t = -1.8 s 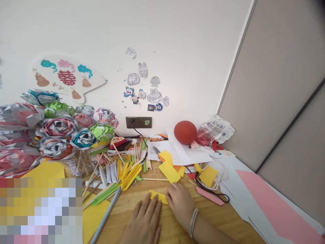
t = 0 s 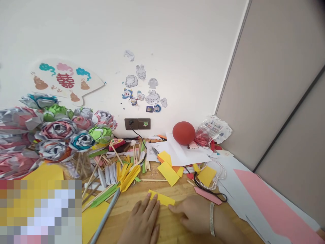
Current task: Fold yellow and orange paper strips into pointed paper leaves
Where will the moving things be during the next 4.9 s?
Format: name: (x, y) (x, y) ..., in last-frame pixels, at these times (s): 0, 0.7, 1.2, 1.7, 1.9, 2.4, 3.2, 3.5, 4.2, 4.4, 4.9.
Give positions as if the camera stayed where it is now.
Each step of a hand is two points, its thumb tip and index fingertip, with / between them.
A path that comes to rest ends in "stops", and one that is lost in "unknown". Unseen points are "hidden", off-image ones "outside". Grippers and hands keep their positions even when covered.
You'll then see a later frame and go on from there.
yellow paper strip: (162, 199) (160, 198) (154, 208) (155, 204) (155, 204) (156, 203) (157, 200) (157, 199) stops
left hand: (157, 223)/(161, 204) (132, 205)/(140, 197) (147, 208)/(155, 205) (154, 215)/(157, 223) (150, 220)/(154, 226) (156, 224)/(159, 232) (155, 211)/(155, 218) (156, 211)/(155, 216) stops
right hand: (181, 217)/(167, 209) (185, 216)/(173, 213) (167, 213)/(156, 214) (164, 209)/(160, 214) (163, 215)/(162, 217) (162, 220)/(163, 220) (159, 215)/(160, 213) (159, 212)/(161, 212) (162, 221)/(161, 223) (164, 227)/(162, 224) (163, 223)/(159, 223)

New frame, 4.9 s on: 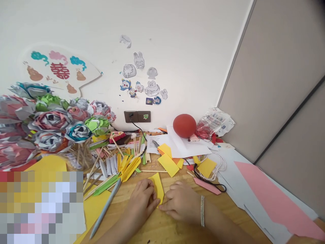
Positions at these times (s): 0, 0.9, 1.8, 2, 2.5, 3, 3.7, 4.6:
yellow paper strip: (158, 188) (155, 191) (153, 195) (154, 198) (156, 198) (154, 199) (153, 198) (154, 196)
left hand: (156, 200)/(154, 203) (145, 184)/(151, 177) (139, 200)/(149, 198) (141, 202)/(152, 204) (148, 205)/(149, 210) (152, 212)/(151, 217) (148, 207)/(148, 210) (151, 203)/(148, 209)
right hand: (163, 211)/(159, 211) (163, 214)/(163, 214) (155, 198)/(155, 203) (161, 204)/(156, 202) (160, 212)/(162, 208) (159, 212)/(160, 210) (154, 210)/(157, 203) (157, 224)/(157, 221)

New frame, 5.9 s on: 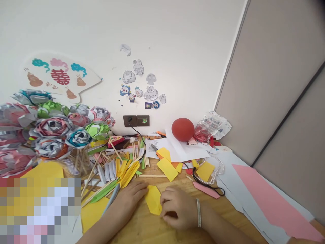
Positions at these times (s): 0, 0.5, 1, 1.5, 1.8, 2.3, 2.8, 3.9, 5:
yellow paper strip: (154, 200) (155, 197) (154, 196) (155, 195) (155, 194) (153, 193) (154, 192) (155, 192) (160, 195)
left hand: (142, 194)/(149, 191) (146, 198)/(147, 202) (145, 196)/(142, 205) (144, 197)/(144, 204) (144, 194)/(145, 201) (150, 210)/(158, 201) (150, 219)/(159, 203) (155, 216)/(159, 200) (151, 206)/(152, 210)
right hand: (164, 218)/(162, 219) (164, 203)/(167, 200) (163, 202)/(165, 201) (162, 199)/(164, 200) (163, 194)/(165, 197) (164, 194)/(165, 196) (164, 195)/(165, 194) (172, 200)/(165, 204) (168, 190)/(169, 190)

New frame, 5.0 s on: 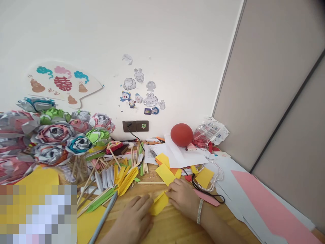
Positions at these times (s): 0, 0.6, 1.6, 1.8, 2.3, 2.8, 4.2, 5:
yellow paper strip: (159, 203) (155, 198) (155, 197) (154, 197) (155, 197) (155, 198) (158, 196) (152, 197)
left hand: (150, 215)/(151, 220) (145, 202)/(145, 209) (145, 197)/(144, 204) (145, 196)/(143, 203) (145, 197)/(143, 203) (149, 204)/(151, 203) (152, 209)/(156, 194) (141, 214)/(146, 195)
right hand: (168, 197)/(168, 198) (163, 198)/(167, 201) (162, 195)/(164, 199) (163, 195)/(164, 197) (167, 201)/(161, 202) (163, 205)/(159, 205) (152, 218)/(150, 199) (160, 223)/(158, 193)

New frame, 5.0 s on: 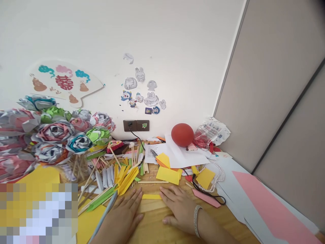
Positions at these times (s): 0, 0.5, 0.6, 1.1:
yellow paper strip: (152, 197) (150, 202) (150, 203) (123, 170)
left hand: (141, 214)/(146, 195) (139, 199)/(142, 202) (139, 201)/(142, 205) (123, 184)/(124, 183)
right hand: (160, 223)/(158, 193) (158, 223)/(154, 202) (158, 216)/(154, 204) (174, 187)/(166, 178)

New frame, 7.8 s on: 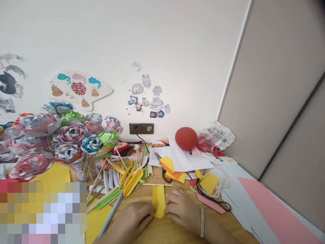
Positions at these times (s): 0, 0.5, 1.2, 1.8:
yellow paper strip: (159, 201) (159, 210) (158, 206) (158, 204)
left hand: (152, 213)/(154, 218) (158, 222)/(157, 231) (154, 218)/(156, 225) (158, 216)/(157, 221)
right hand: (166, 214)/(164, 215) (166, 225)/(166, 222) (163, 219)/(164, 216) (163, 218)/(164, 216)

